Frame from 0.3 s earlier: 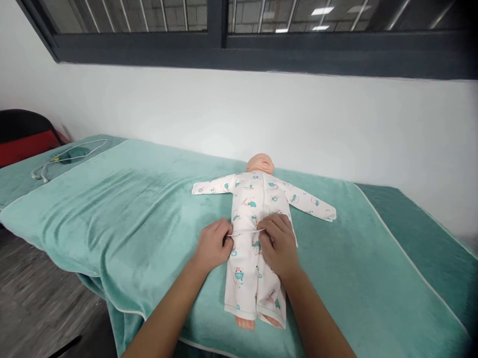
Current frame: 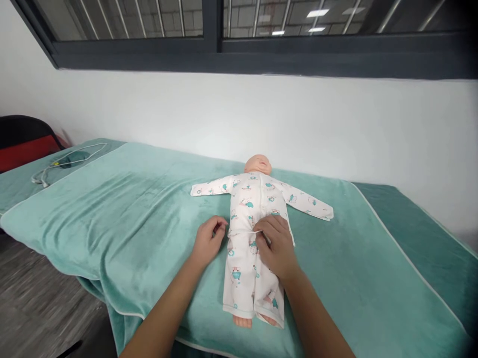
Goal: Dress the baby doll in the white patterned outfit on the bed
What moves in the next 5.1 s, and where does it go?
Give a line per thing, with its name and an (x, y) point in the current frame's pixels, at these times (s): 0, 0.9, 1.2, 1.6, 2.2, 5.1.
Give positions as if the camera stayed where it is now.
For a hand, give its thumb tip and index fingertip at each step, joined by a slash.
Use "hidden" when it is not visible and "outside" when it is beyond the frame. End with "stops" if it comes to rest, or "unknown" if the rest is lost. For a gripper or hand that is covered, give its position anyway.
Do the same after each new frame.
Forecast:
baby doll in white patterned outfit: (255, 223) (258, 223) (259, 216) (260, 209) stops
left hand: (222, 226)/(226, 228) (239, 194)/(243, 196) (240, 188)/(245, 189) (240, 184)/(247, 185) (215, 187)/(212, 183) (47, 274)/outside
right hand: (264, 232)/(257, 234) (287, 205)/(282, 212) (284, 198)/(278, 203) (285, 198)/(278, 194) (315, 203)/(308, 203) (275, 223)/(270, 228)

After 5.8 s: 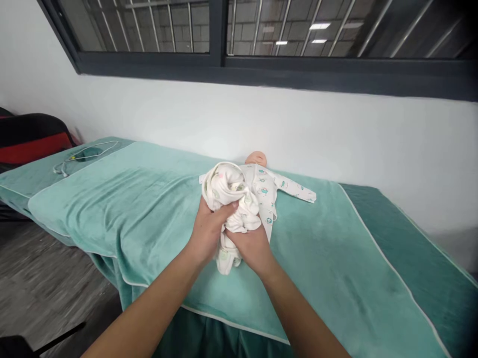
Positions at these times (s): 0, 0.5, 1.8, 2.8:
crumpled cream garment: (231, 204) (336, 202) (312, 205) (312, 205)
left hand: (239, 200)/(226, 177) (231, 205)/(231, 200) (257, 168)/(260, 165) (257, 169)/(261, 165)
right hand: (219, 221)/(235, 188) (332, 210)/(346, 188) (263, 169)/(261, 167) (263, 171)/(260, 163)

